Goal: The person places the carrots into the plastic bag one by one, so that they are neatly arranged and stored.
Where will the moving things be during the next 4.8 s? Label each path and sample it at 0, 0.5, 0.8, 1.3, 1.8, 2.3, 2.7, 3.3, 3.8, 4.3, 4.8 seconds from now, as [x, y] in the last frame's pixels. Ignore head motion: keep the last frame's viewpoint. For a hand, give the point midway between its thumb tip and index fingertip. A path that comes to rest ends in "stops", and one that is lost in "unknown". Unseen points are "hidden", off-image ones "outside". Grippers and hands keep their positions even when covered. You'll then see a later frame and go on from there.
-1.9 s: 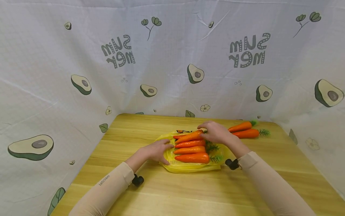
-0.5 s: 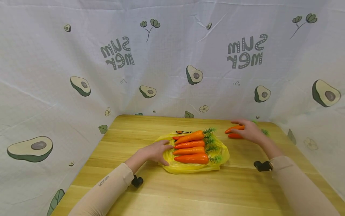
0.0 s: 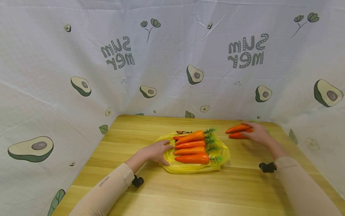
red-orange toy carrot: [243, 135] [244, 134] [244, 134] [243, 133] [244, 135] [245, 135] [245, 133] [242, 131] [239, 128] [233, 125] [226, 125]
right hand: [246, 129] [251, 132] [253, 133] [255, 134] [257, 135] [259, 136] [258, 136] [255, 134] [252, 131] [246, 129] [239, 129]

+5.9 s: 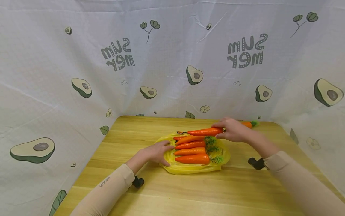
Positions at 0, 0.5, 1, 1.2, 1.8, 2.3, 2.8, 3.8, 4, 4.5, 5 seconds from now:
red-orange toy carrot: [207, 132] [199, 136] [195, 140] [193, 142] stops
orange toy carrot: [245, 125] [245, 125] [245, 125] [245, 125] [245, 125] [245, 125] [245, 125] [245, 125] [245, 125] [233, 125] [234, 125]
right hand: [220, 133] [213, 136] [209, 139] [207, 141] [206, 144] [206, 144] [210, 140] [234, 127] [236, 127] [242, 127] [246, 127]

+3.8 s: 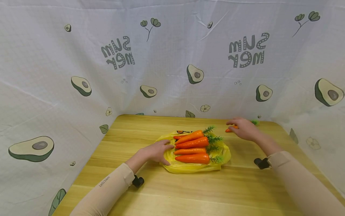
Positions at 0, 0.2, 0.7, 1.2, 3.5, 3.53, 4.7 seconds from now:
right hand: [234, 127] [236, 127] [243, 127] [246, 127] [255, 133] [255, 133] [253, 130]

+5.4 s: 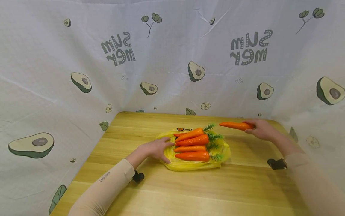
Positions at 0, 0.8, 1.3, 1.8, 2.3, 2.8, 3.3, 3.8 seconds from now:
orange toy carrot: [238, 126] [230, 124] [221, 127] [209, 132] [201, 138] [196, 145] [193, 149] hidden
right hand: [251, 128] [244, 125] [234, 129] [224, 134] [216, 138] [211, 145] [209, 149] unknown

